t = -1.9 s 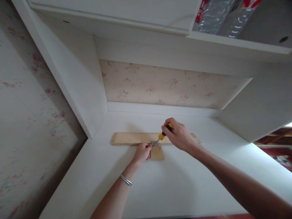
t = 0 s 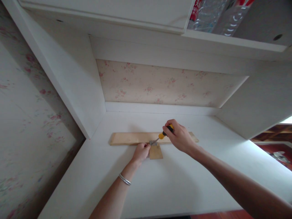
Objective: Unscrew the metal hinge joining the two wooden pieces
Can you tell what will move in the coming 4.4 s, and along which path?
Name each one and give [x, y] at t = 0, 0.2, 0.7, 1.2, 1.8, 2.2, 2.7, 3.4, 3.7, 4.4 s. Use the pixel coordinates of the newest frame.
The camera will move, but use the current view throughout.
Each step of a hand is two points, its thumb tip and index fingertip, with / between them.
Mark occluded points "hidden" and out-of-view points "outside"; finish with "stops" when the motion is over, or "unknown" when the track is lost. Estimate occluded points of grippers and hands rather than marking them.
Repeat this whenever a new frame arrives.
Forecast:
yellow and black screwdriver: [162, 135] [161, 135] [159, 135] [155, 133] [156, 132] [157, 133] [159, 134] [159, 134] [156, 134] [156, 134]
right hand: [165, 127]/[166, 127] [165, 127]/[166, 127] [162, 128]/[162, 126] [154, 126]/[156, 123] [158, 125]/[157, 123] [159, 126]/[159, 124] [161, 127]/[161, 125] [160, 125]/[162, 125] [159, 129]/[157, 127] [158, 129]/[156, 126]

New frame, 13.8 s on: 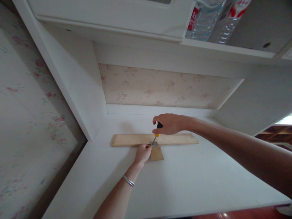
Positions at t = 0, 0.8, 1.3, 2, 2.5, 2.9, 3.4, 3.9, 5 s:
right hand: [156, 131]/[156, 126] [156, 130]/[153, 127] [157, 128]/[156, 126] [158, 128]/[155, 125] [158, 126]/[155, 124] [158, 126]/[155, 121] [158, 123]/[155, 119] stops

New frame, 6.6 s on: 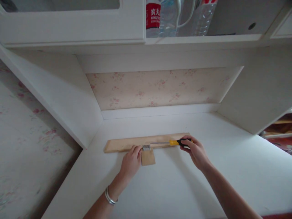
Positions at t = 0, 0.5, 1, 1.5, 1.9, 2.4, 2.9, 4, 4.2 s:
yellow and black screwdriver: [173, 143] [176, 148] [175, 150] [174, 150] [174, 150] [174, 150] [174, 150] [175, 147] [170, 143]
small dark screw: hidden hidden hidden hidden hidden hidden [122, 131] [111, 129] [111, 129]
left hand: [139, 152]/[142, 148] [142, 152]/[144, 152] [146, 146]/[142, 149] [146, 144]/[141, 151] [142, 150]/[145, 151] [146, 148]/[144, 150] [122, 132]/[122, 132] [120, 140]/[120, 140] [134, 157]/[136, 156]
right hand: [182, 140]/[183, 139] [185, 148]/[186, 147] [184, 149]/[184, 148] [183, 149]/[183, 148] [183, 149]/[183, 148] [183, 149]/[183, 148] [183, 149]/[183, 149] [187, 142]/[183, 142] [183, 136]/[181, 134]

